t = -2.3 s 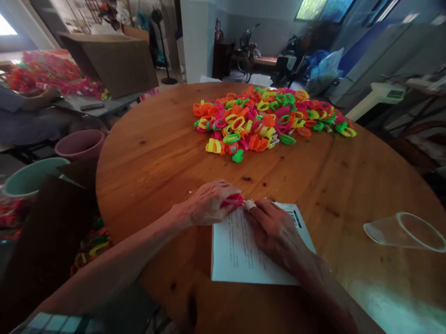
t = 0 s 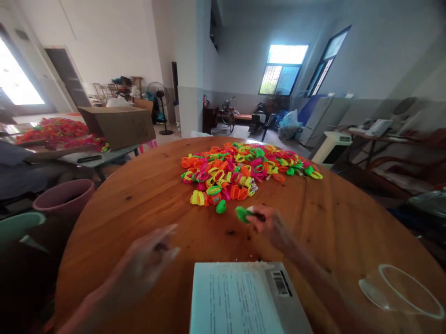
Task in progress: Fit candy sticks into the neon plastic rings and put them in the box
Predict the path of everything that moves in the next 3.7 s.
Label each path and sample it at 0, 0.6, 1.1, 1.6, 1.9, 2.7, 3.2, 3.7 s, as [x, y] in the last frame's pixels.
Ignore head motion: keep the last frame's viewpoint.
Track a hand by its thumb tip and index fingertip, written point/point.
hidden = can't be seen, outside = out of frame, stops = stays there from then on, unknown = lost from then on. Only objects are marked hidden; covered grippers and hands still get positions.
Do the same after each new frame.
green plastic ring: [242, 214] [216, 256] [219, 263] [218, 267] [217, 267] [219, 266] stops
left hand: [191, 251]/[195, 226] [220, 264]/[224, 246] [221, 274]/[229, 248] [214, 276]/[227, 257] [218, 274]/[225, 267] [216, 273]/[222, 273] stops
right hand: [249, 216]/[249, 221] [256, 186]/[257, 191] [259, 183]/[258, 190] [249, 281]/[251, 289] [244, 292]/[246, 294] [236, 284]/[233, 283] [241, 287]/[236, 281] [240, 289]/[235, 289]

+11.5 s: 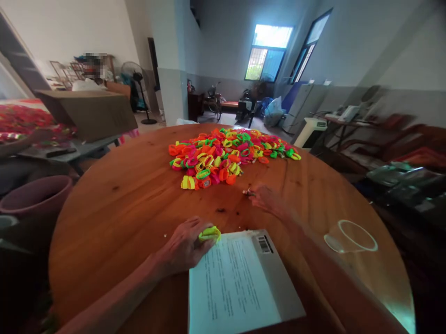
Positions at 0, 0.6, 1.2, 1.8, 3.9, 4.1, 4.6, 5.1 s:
green plastic ring: [203, 173] [203, 173] [203, 173] [203, 173] [203, 173] [203, 173] [202, 192] [202, 217]
right hand: [247, 195]/[250, 194] [232, 245]/[232, 249] [226, 249]/[224, 252] [231, 256]/[229, 264] [240, 170]/[243, 170] [243, 170]/[245, 175] [246, 182]/[247, 187] [236, 237]/[235, 245]

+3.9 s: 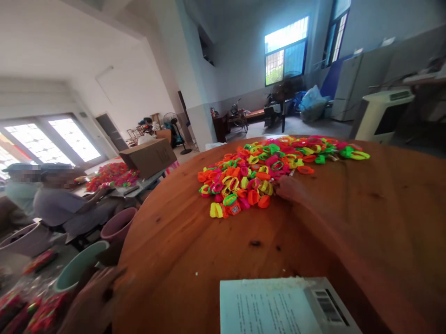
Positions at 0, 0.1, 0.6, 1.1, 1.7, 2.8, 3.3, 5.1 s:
green plastic ring: [229, 199] [229, 199] [230, 221] [231, 252] [227, 249] [239, 285] [238, 283] hidden
right hand: [273, 187]/[277, 187] [277, 187]/[281, 192] [284, 202]/[286, 208] [275, 286]/[279, 298] [279, 295]/[272, 295] [264, 307]/[266, 313] [273, 314]/[269, 318] [286, 211]/[287, 214]

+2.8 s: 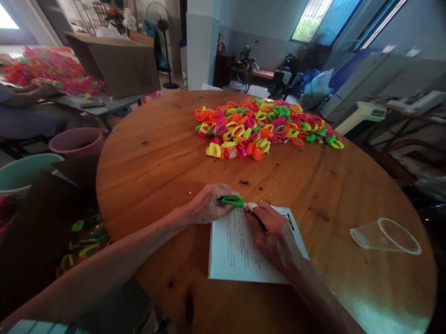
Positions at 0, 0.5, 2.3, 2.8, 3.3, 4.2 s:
yellow plastic ring: [210, 149] [210, 149] [206, 148] [189, 167] [230, 197] [229, 200]
left hand: [236, 205]/[241, 204] [237, 203]/[240, 204] [208, 152]/[209, 148] [194, 173]/[190, 161] [232, 205]/[236, 188] [232, 208]/[236, 198]
right hand: [249, 215]/[247, 218] [251, 219]/[245, 222] [270, 166]/[270, 168] [260, 170]/[261, 177] [245, 219]/[245, 220] [248, 214]/[245, 213]

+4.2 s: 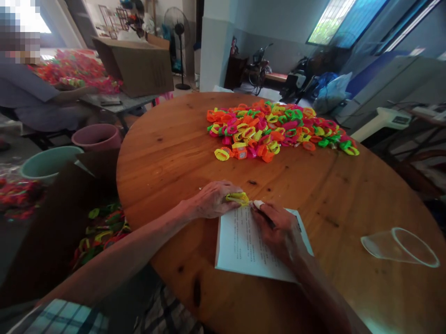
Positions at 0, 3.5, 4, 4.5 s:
yellow plastic ring: [222, 154] [229, 175] [239, 192] [240, 196]
left hand: [240, 205]/[244, 197] [228, 176]/[224, 177] [237, 196]/[234, 198] [241, 203]/[248, 196]
right hand: [256, 212]/[253, 211] [280, 156]/[284, 156] unknown

